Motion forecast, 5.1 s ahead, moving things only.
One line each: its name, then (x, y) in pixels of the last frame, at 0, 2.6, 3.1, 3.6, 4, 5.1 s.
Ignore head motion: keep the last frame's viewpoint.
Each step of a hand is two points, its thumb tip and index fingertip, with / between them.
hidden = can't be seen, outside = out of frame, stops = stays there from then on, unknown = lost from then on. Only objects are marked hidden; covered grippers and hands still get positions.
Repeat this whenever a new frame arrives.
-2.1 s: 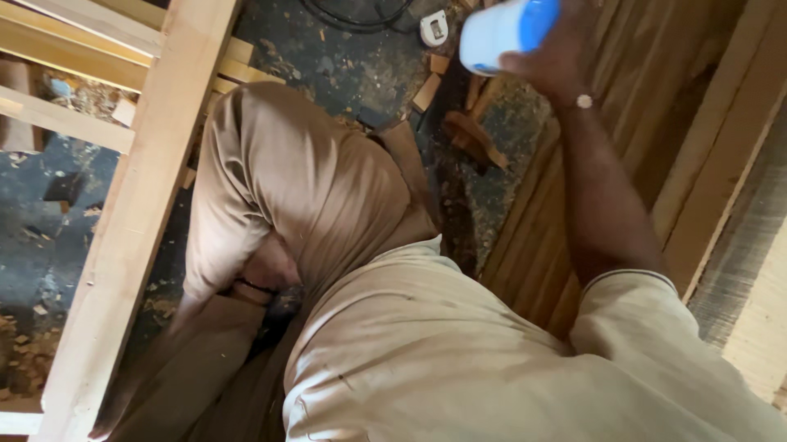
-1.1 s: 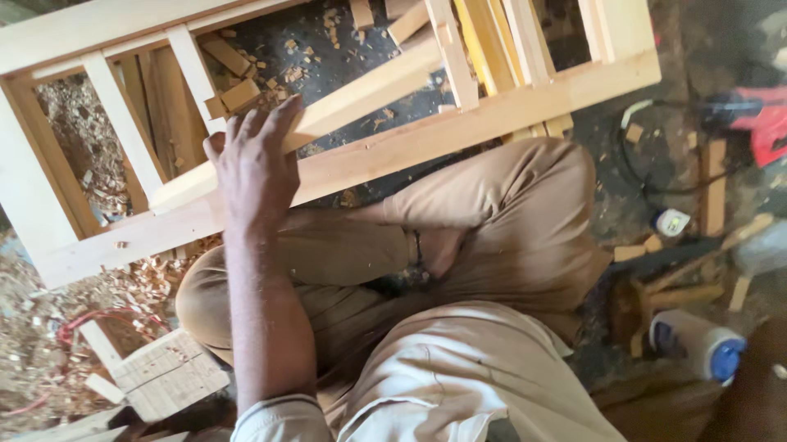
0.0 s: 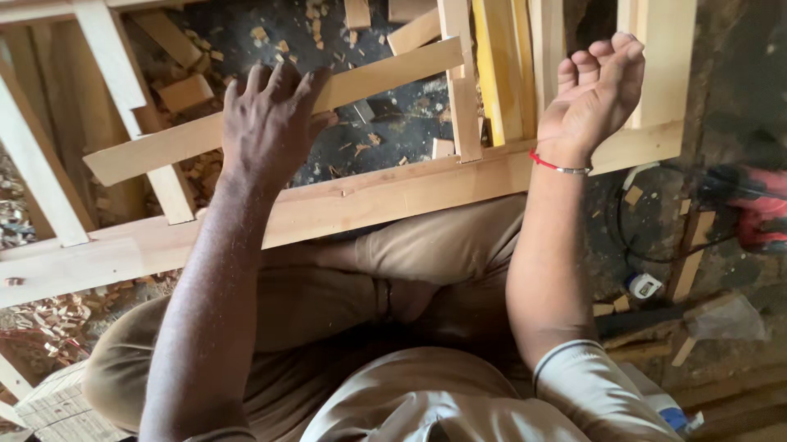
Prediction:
short wooden slat: (280, 110) (349, 52) (354, 43) (287, 96) (256, 83) (256, 83)
ladder-like wooden frame: (332, 123) (332, 123) (332, 123) (332, 123) (332, 123) (292, 91)
right hand: (637, 49)/(620, 41) (486, 42)/(504, 35) (513, 37)/(526, 40) (476, 62)/(476, 60) (475, 66)/(484, 78) (548, 181)/(559, 153)

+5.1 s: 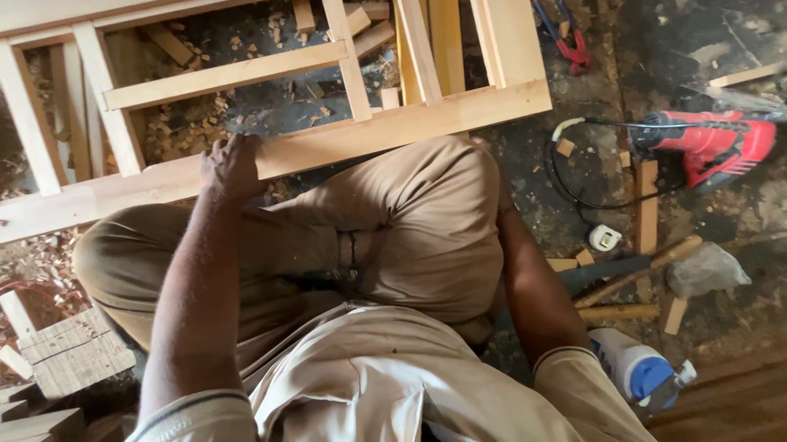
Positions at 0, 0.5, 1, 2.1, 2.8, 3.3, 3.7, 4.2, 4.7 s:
ladder-like wooden frame: (252, 86) (244, 89) (235, 82) (229, 64) (228, 67) (228, 52) (227, 55) (245, 47) (389, 114)
left hand: (274, 188)/(257, 140) (267, 191)/(265, 143) (280, 191)/(268, 138) (311, 169)/(292, 122) (314, 169)/(294, 124) (312, 168)/(293, 117) (313, 171)/(295, 118) (310, 167)/(295, 121) (266, 168)/(250, 146)
right hand: (469, 155)/(481, 137) (507, 92)/(526, 91) (493, 55)/(517, 31) (388, 65)/(436, 13) (404, 54)/(454, 20) (389, 54)/(437, 9) (403, 60)/(455, 17) (541, 109)/(602, 88) (661, 254)/(696, 256)

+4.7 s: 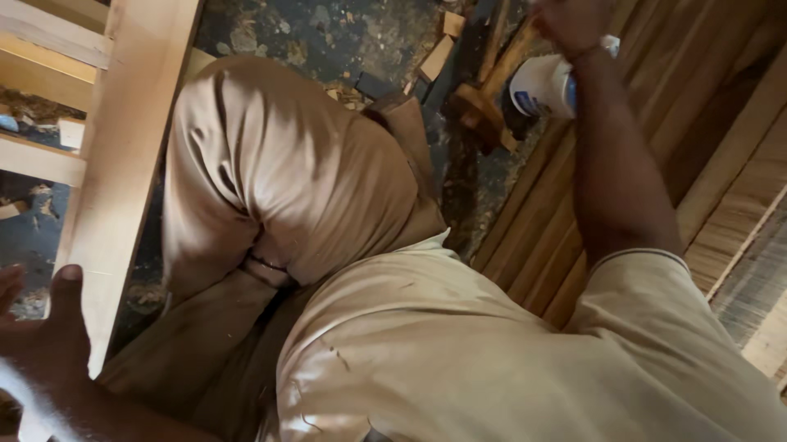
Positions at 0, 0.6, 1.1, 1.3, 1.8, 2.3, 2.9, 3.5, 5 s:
wooden-handled hammer with brown head: (494, 88) (508, 88) (482, 112) stops
left hand: (78, 285)/(24, 286) (118, 279)/(74, 274) (113, 297)/(84, 292) (115, 296)/(90, 290) (119, 302)/(101, 298) (128, 300)/(105, 292) (123, 302)/(103, 297) (124, 306)/(105, 301) (118, 321)/(98, 315)
right hand: (505, 29)/(533, 10) (512, 44)/(536, 29) (540, 18)/(540, 14) outside outside (558, 25)/(563, 22) (541, 24)/(552, 13) (553, 33)/(554, 21) unknown

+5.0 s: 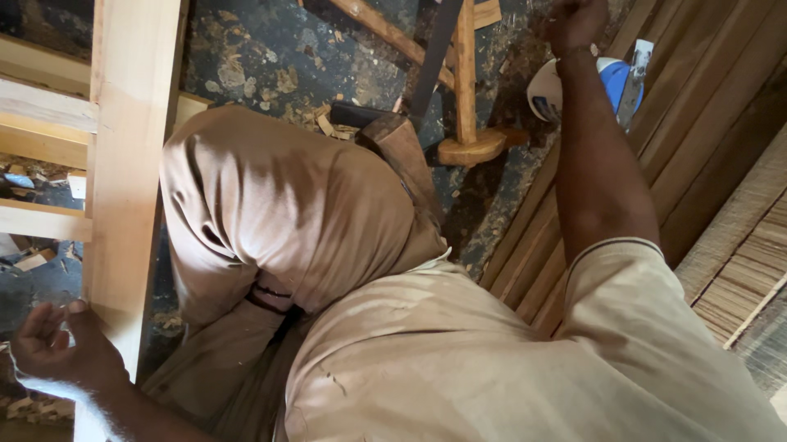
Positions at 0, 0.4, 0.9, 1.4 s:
left hand: (83, 322)/(60, 316) (83, 322)/(59, 315) (97, 322)/(76, 313) (107, 319)/(87, 313)

